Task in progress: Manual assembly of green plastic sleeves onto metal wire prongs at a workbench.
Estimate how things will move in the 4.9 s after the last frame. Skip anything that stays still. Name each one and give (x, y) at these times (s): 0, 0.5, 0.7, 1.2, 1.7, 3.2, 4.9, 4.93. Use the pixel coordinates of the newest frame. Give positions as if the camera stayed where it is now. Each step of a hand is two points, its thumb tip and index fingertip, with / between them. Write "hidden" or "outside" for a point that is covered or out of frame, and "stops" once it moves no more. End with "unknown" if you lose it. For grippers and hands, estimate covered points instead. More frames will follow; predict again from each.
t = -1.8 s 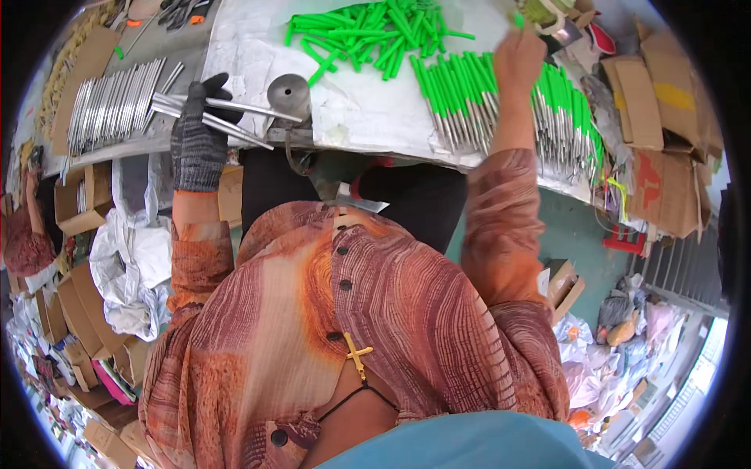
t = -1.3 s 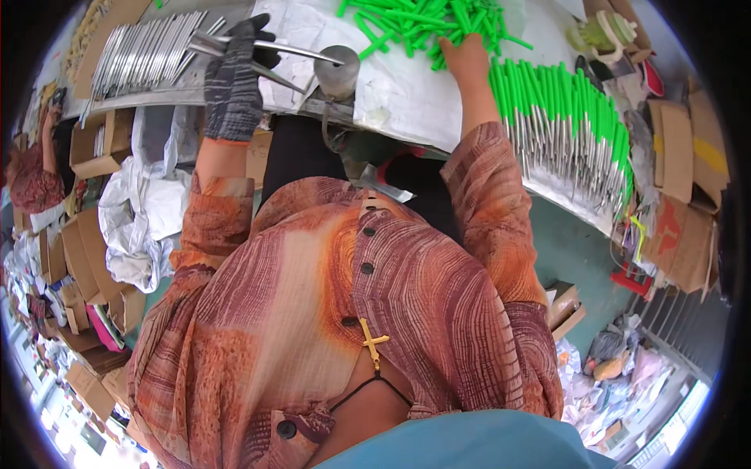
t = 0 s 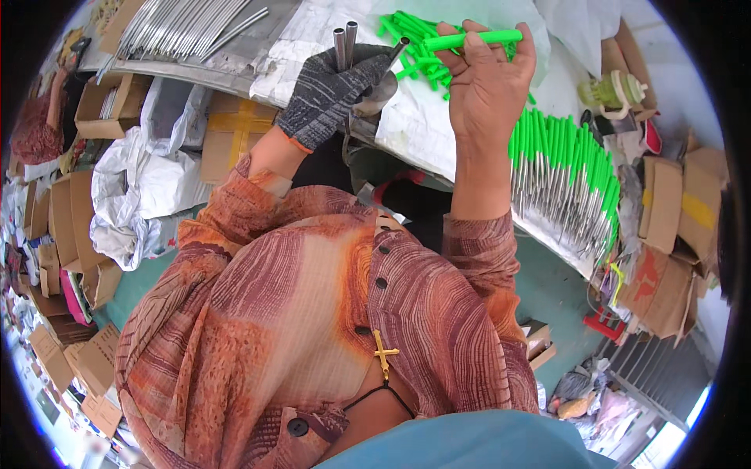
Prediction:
small bunch of metal prongs: (356, 59) (356, 60) (344, 56) (316, 79) (293, 83) (381, 70) (309, 76) (308, 77)
green plastic sleeve: (472, 39) (457, 20) (409, 22) (388, 61) (570, 74) hidden hidden hidden
green plastic sleeve: hidden hidden hidden hidden hidden (453, 67) (399, 54) (395, 59)
left hand: (383, 67)/(387, 57) (380, 65)/(387, 57) (376, 64)/(385, 59) (328, 48)/(354, 52) (283, 44)/(316, 59) (380, 69)/(393, 53) (331, 49)/(351, 46) (328, 47)/(348, 44)
right hand: (476, 40)/(512, 27) (459, 14)/outside (417, 27)/outside (394, 32)/(374, 54) (556, 89)/(551, 84) (430, 68)/(437, 52) (387, 37)/(385, 48) (390, 38)/(383, 50)

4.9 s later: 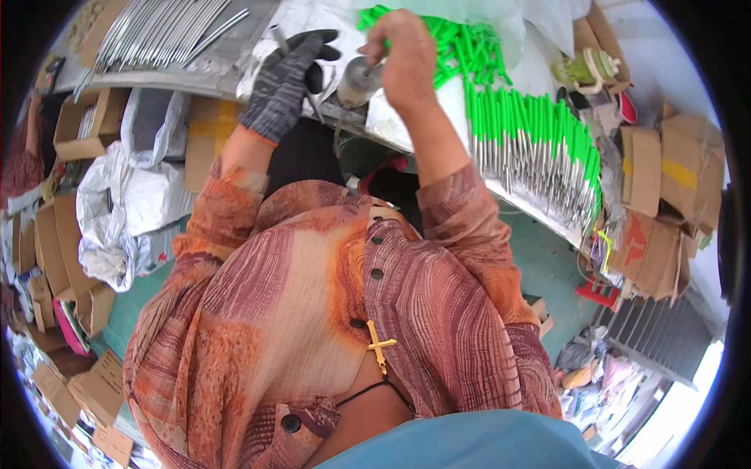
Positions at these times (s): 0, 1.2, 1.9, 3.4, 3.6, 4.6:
small bunch of metal prongs: (297, 73) (294, 45) (376, 50) (392, 67) (387, 66) (363, 73)
green plastic sleeve: (385, 49) hidden (463, 136) stops
green plastic sleeve: hidden hidden (458, 38) (396, 42) hidden hidden
left hand: (316, 41)/(334, 38) (303, 46)/(295, 27) (378, 66)/(373, 51) (308, 74)/(300, 60) (312, 76)/(304, 62) (316, 77)/(308, 65)
right hand: (379, 30)/(372, 41) (445, 63)/(450, 53) (494, 47)/(500, 37) outside/(399, 17) outside/(391, 10) (374, 14)/(357, 42)

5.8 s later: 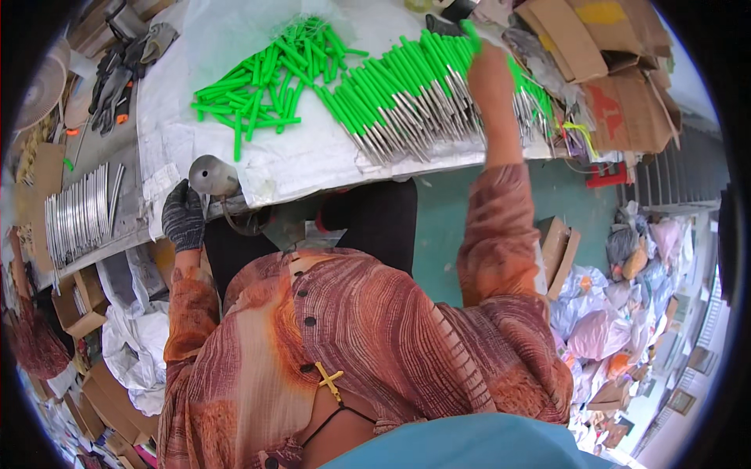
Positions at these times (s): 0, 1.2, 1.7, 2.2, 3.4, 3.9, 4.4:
translucent white plastic bag: (276, 23) outside outside (227, 84) (228, 11) (615, 248) (613, 290)
left hand: (193, 189)/(187, 182) (207, 108)/(204, 91) (217, 104)/(198, 77) (214, 19)/outside unknown
right hand: (476, 60)/(478, 47) outside outside unknown

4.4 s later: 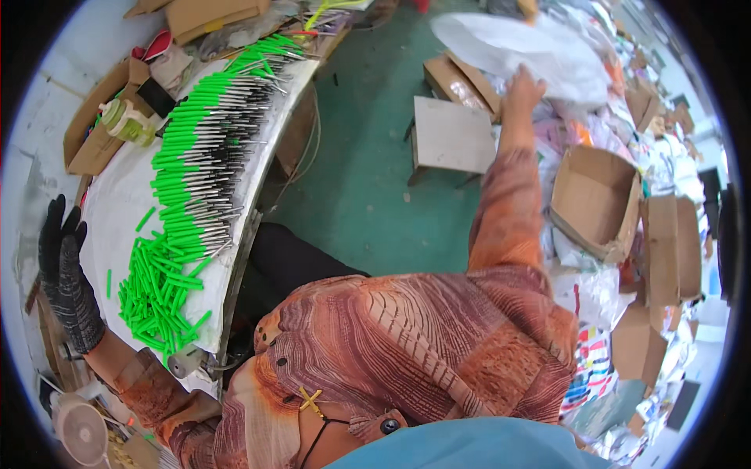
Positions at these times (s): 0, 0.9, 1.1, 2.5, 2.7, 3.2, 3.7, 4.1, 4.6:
translucent white plastic bag: (522, 53) (208, 378) stops
large bundle of metal prongs: hidden hidden hidden (159, 426) (184, 409) (183, 402) (174, 376) (168, 367) (170, 365)
green plastic sleeve: hidden hidden hidden (217, 258) (220, 270) (229, 267) (166, 289) (131, 327) (133, 373)
left hand: (68, 233)/(59, 202) (203, 405)/(192, 422) (195, 392)/(174, 417) (164, 409)/(162, 418) (175, 403)/(174, 411) (174, 400)/(173, 395) (168, 368)/(165, 364) (165, 358)/(160, 357) (166, 359)/(163, 352)
right hand: (514, 67)/(524, 76) (197, 263)/(188, 251) (204, 255)/(190, 239) (212, 259)/(209, 243) (221, 270)/(215, 261) (234, 257)/(229, 254) (169, 301)/(157, 271) (134, 342)/(113, 301) (134, 376)/(123, 368)

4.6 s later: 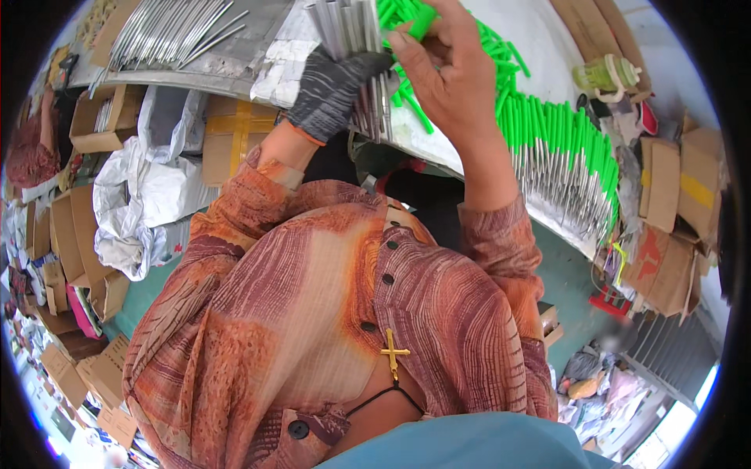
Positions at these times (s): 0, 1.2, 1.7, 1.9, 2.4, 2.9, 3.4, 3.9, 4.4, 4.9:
large bundle of metal prongs: (358, 61) (288, 60) (333, 51) (349, 56) (355, 58) (355, 59) (352, 71) (317, 71) (310, 79) (299, 56)
green plastic sleeve: hidden hidden (467, 68) (475, 56) (464, 43) (470, 42) (395, 59) (395, 66) (463, 146) hidden
left hand: (378, 62)/(379, 52) (308, 51)/(310, 43) (363, 57)/(357, 42) (387, 63)/(381, 46) (390, 61)/(386, 50) (392, 64)/(389, 51) (374, 54)/(378, 55) (318, 46)/(329, 47) (315, 61)/(319, 51) (312, 50)/(312, 40)
right hand: (420, 26)/outside (456, 111)/(476, 101) (474, 69)/(498, 53) (484, 59)/(501, 43) (468, 48)/(501, 31) (466, 43)/(514, 24) (414, 17)/(401, 11) (406, 30)/(387, 48) (465, 99)/(474, 89) (452, 88)/(453, 80)

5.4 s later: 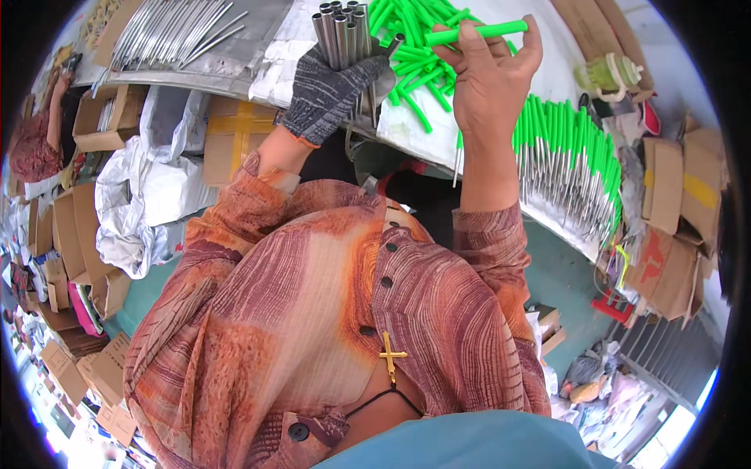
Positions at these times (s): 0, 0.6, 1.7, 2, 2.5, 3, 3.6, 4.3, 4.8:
large bundle of metal prongs: (350, 53) (345, 66) (296, 55) (316, 45) (343, 55) (344, 67) (310, 73) (292, 52) (348, 52)
green plastic sleeve: (475, 33) (389, 44) hidden hidden hidden hidden hidden hidden hidden
green plastic sleeve: hidden hidden hidden (445, 96) (461, 31) (396, 39) (405, 56) hidden hidden
green plastic sleeve: hidden hidden hidden hidden hidden hidden hidden (440, 83) (468, 35)
left hand: (383, 64)/(378, 48) (370, 60)/(372, 52) (313, 45)/(315, 37) (349, 46)/(335, 23) (381, 57)/(375, 47) (370, 54)/(374, 50) (319, 53)/(328, 46) (315, 40)/(317, 36) (379, 63)/(375, 49)
right hand: (467, 31)/(521, 25) (402, 3)/(391, 6) (438, 94)/(441, 87) (451, 98)/(458, 76) (456, 32)/(502, 19) (404, 9)/outside (420, 35)/(417, 28) (433, 90)/(443, 71) (460, 34)/(509, 22)

